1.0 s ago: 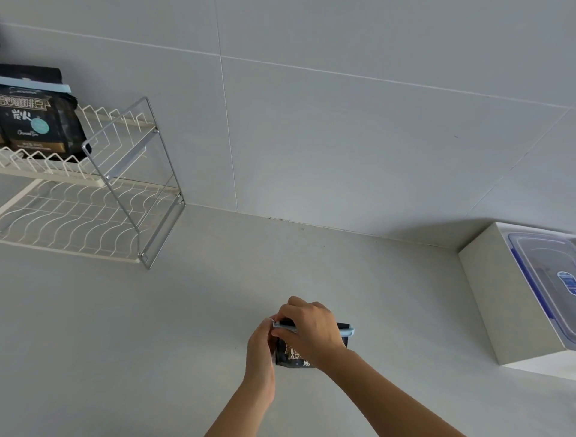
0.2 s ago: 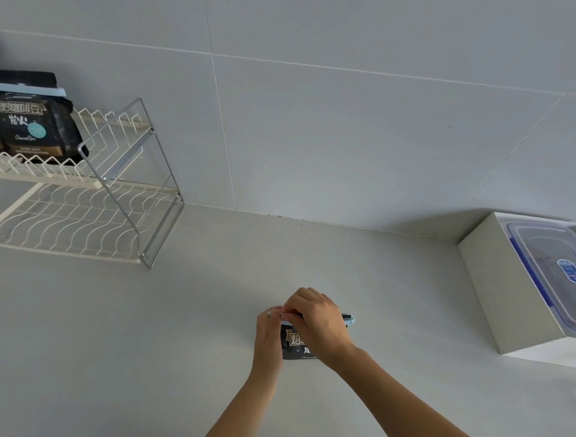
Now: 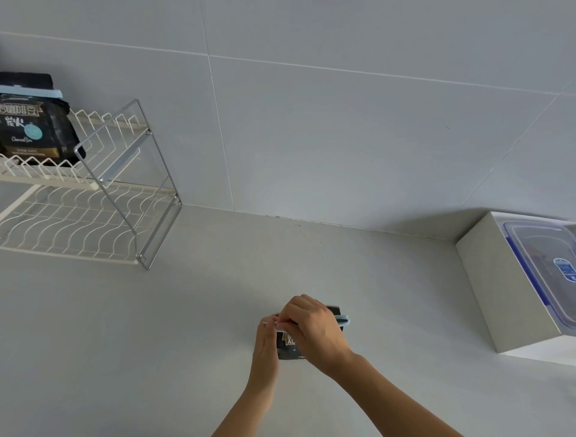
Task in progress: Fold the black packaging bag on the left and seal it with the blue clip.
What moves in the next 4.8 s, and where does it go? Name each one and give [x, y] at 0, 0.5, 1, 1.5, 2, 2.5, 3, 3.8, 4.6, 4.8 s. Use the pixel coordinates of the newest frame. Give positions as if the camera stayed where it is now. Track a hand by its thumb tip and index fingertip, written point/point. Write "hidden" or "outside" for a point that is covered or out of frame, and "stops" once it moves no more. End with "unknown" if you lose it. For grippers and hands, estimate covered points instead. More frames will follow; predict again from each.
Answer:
black coffee bag: [308, 335] [306, 336] [307, 336] [312, 339] [317, 344] [317, 347] [315, 347] [315, 351] [325, 353] [328, 356]
light blue sealing clip: [311, 321] [310, 321] [310, 323] [311, 322] [321, 321] [317, 325] [319, 332] hidden [325, 341] [330, 348]
left hand: [272, 320]/[288, 323] [275, 318]/[284, 315] [279, 320]/[286, 317] [274, 313]/[291, 307] [349, 320]/[336, 310] [346, 317]/[335, 314] [343, 317]/[329, 320] [338, 316]/[331, 320] [354, 320]/[341, 322] [360, 326]/[346, 330]
right hand: [284, 316]/[285, 325] [274, 318]/[277, 321] [278, 322]/[277, 325] [324, 322]/[323, 311] [353, 325]/[345, 309] [350, 309]/[338, 314] [350, 320]/[340, 320] [338, 310]/[327, 311] [350, 310]/[344, 326] [355, 318]/[348, 333]

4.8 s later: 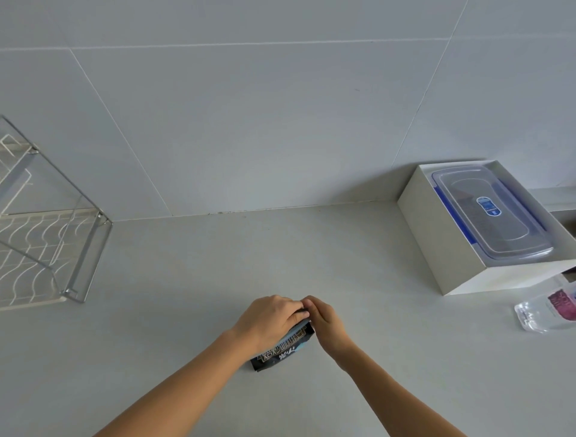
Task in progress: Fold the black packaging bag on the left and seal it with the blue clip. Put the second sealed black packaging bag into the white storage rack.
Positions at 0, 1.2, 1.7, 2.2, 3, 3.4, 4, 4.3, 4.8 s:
black coffee bag: [283, 345] [263, 333] [263, 349] [264, 356] [275, 347] [276, 350] [273, 350] [273, 353] [261, 337]
light blue sealing clip: [284, 336] [259, 320] [258, 338] [267, 338] [265, 333] [266, 339] [270, 346] [271, 345] [256, 324]
left hand: [307, 308]/[298, 314] [251, 323]/[231, 302] [245, 332]/[248, 331] [244, 343]/[245, 342] [304, 315]/[298, 315] [303, 327]/[300, 329] [309, 346]/[298, 343] [309, 342]/[303, 337] [240, 352]/[232, 327]
right hand: [305, 300]/[299, 316] [288, 314]/[288, 306] [230, 325]/[237, 321] [237, 332]/[241, 334] [300, 330]/[301, 329] [299, 337]/[303, 339] [307, 338]/[304, 337] [306, 337]/[304, 333] [298, 306]/[290, 316]

